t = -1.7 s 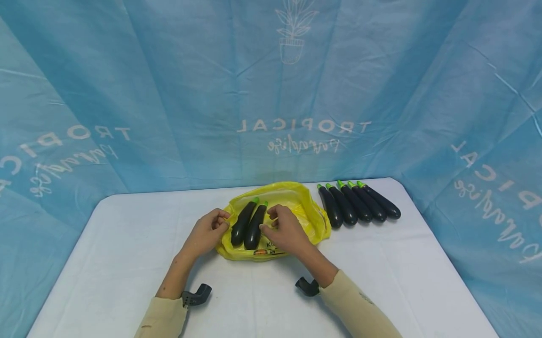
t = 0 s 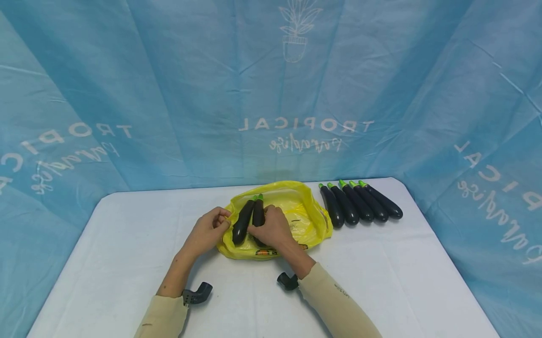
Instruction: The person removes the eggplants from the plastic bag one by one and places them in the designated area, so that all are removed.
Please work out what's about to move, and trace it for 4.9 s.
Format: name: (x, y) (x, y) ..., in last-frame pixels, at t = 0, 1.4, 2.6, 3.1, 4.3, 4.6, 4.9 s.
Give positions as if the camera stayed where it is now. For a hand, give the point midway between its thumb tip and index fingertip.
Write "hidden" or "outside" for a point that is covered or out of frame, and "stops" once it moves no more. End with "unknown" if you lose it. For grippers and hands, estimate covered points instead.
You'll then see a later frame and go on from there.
dark purple eggplant: (258, 218) (260, 216) (266, 215) (274, 216) (305, 214) (316, 207) (324, 201)
right hand: (251, 221) (254, 221) (261, 218) (268, 218) (298, 216) (310, 209) (320, 204)

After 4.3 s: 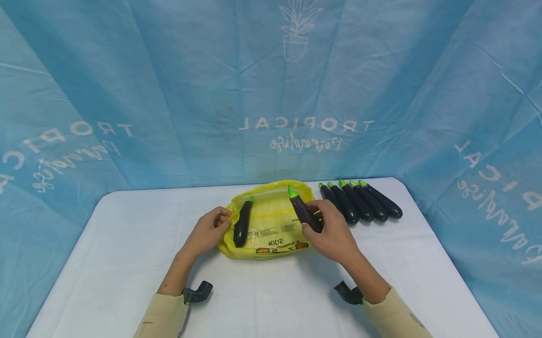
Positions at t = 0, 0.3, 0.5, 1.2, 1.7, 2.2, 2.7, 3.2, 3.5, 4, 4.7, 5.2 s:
dark purple eggplant: (305, 213) (316, 206) (324, 200) (343, 191) (352, 188) (362, 186) (366, 185) (368, 185) (373, 184) (379, 183) (394, 186) (396, 189)
right hand: (298, 215) (310, 208) (320, 203) (339, 194) (348, 191) (356, 187) (361, 184) (366, 185) (370, 184) (376, 183) (390, 187) (394, 191)

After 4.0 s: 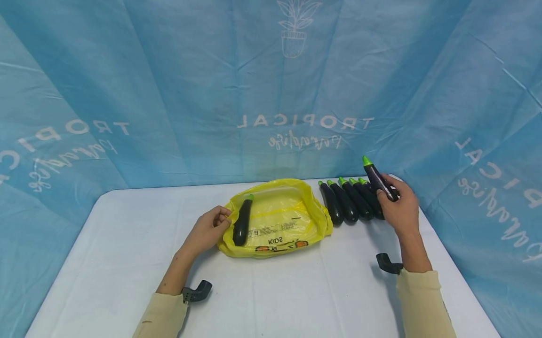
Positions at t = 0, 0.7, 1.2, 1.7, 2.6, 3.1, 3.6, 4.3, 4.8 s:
dark purple eggplant: (379, 181) (393, 184) (396, 186) (397, 187) (397, 190) (395, 192) (394, 193) stops
right hand: (376, 181) (390, 185) (394, 189) (395, 189) (398, 192) (397, 194) (395, 195) (396, 195) (399, 191)

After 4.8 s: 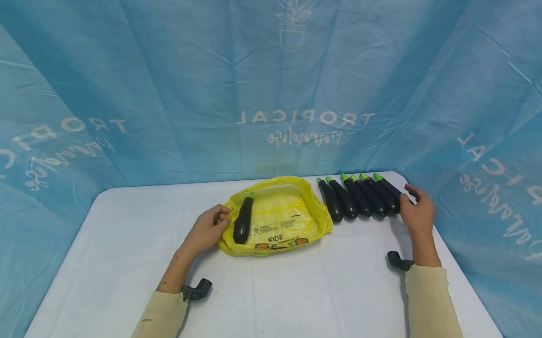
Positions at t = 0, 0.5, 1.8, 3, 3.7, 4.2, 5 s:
dark purple eggplant: (243, 220) (243, 220) (243, 220) (243, 220) (243, 220) (227, 218) (230, 216)
left hand: (225, 217) (225, 217) (220, 218) (210, 213) stops
right hand: (400, 188) (397, 184) (328, 192) (250, 214) (237, 211) (229, 212) (227, 216)

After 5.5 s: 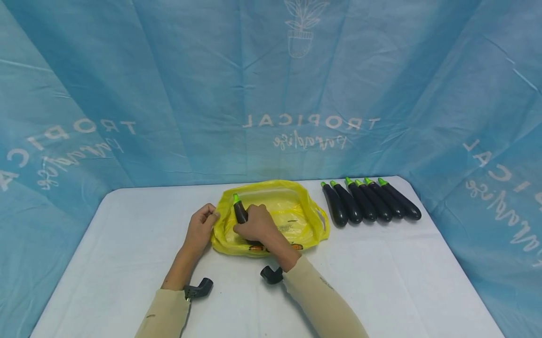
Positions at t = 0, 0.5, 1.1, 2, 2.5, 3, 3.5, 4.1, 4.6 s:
dark purple eggplant: (242, 216) (246, 213) (267, 207) (319, 204) (347, 194) (375, 187) (391, 184) (409, 181) (408, 184)
right hand: (237, 224) (241, 221) (259, 211) (314, 200) (337, 192) (372, 188) (387, 185) (405, 184) (407, 186)

